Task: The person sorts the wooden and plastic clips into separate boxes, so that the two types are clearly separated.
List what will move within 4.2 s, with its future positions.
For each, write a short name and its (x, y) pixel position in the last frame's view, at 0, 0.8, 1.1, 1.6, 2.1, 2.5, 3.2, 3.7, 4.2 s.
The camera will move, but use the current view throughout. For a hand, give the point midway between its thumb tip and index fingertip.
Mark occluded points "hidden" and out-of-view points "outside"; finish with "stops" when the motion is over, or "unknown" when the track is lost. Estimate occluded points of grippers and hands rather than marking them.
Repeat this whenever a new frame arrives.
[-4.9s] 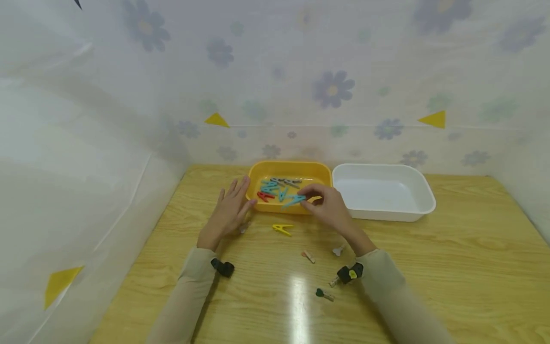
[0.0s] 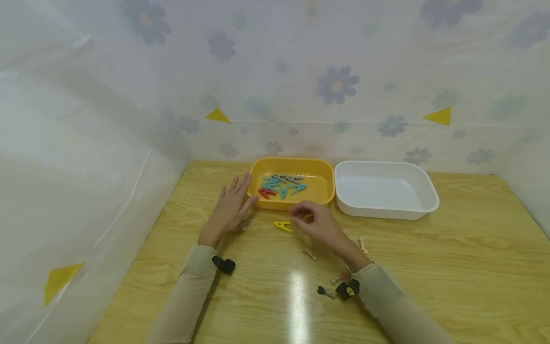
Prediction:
yellow plastic clip: (283, 226) (283, 226) (282, 227) (281, 228) (282, 225) (288, 214) (302, 197) (310, 188) (316, 180)
right hand: (293, 217) (290, 226) (289, 230) (287, 230) (289, 228) (296, 218) (308, 201) (315, 191) (320, 184)

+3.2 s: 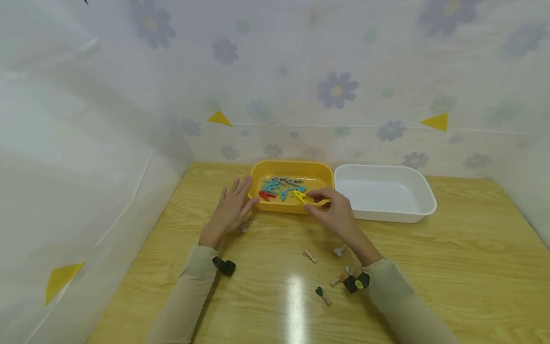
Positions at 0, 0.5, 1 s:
yellow plastic clip: (302, 198) (310, 189) (316, 182)
right hand: (308, 202) (315, 193) (319, 186)

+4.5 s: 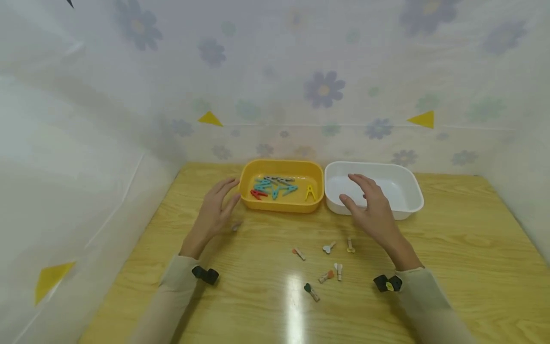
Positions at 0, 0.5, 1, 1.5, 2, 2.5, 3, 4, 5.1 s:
small wooden clip: (237, 226) (237, 226) (237, 226) (238, 225) (237, 225) (238, 225) (238, 228) (240, 228) (254, 221)
left hand: (242, 188) (239, 208) (239, 219) (238, 224) (238, 226) (240, 227) (239, 228) (240, 228) (254, 223)
right hand: (347, 186) (365, 185) (384, 185) (408, 191) (416, 196) stops

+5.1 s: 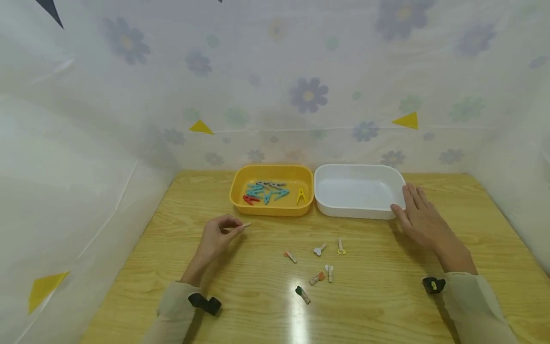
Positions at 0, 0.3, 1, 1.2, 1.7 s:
small wooden clip: (245, 226) (251, 223) (268, 216) (274, 212) (291, 203)
left hand: (245, 227) (251, 224) (268, 217) (274, 213) (291, 204)

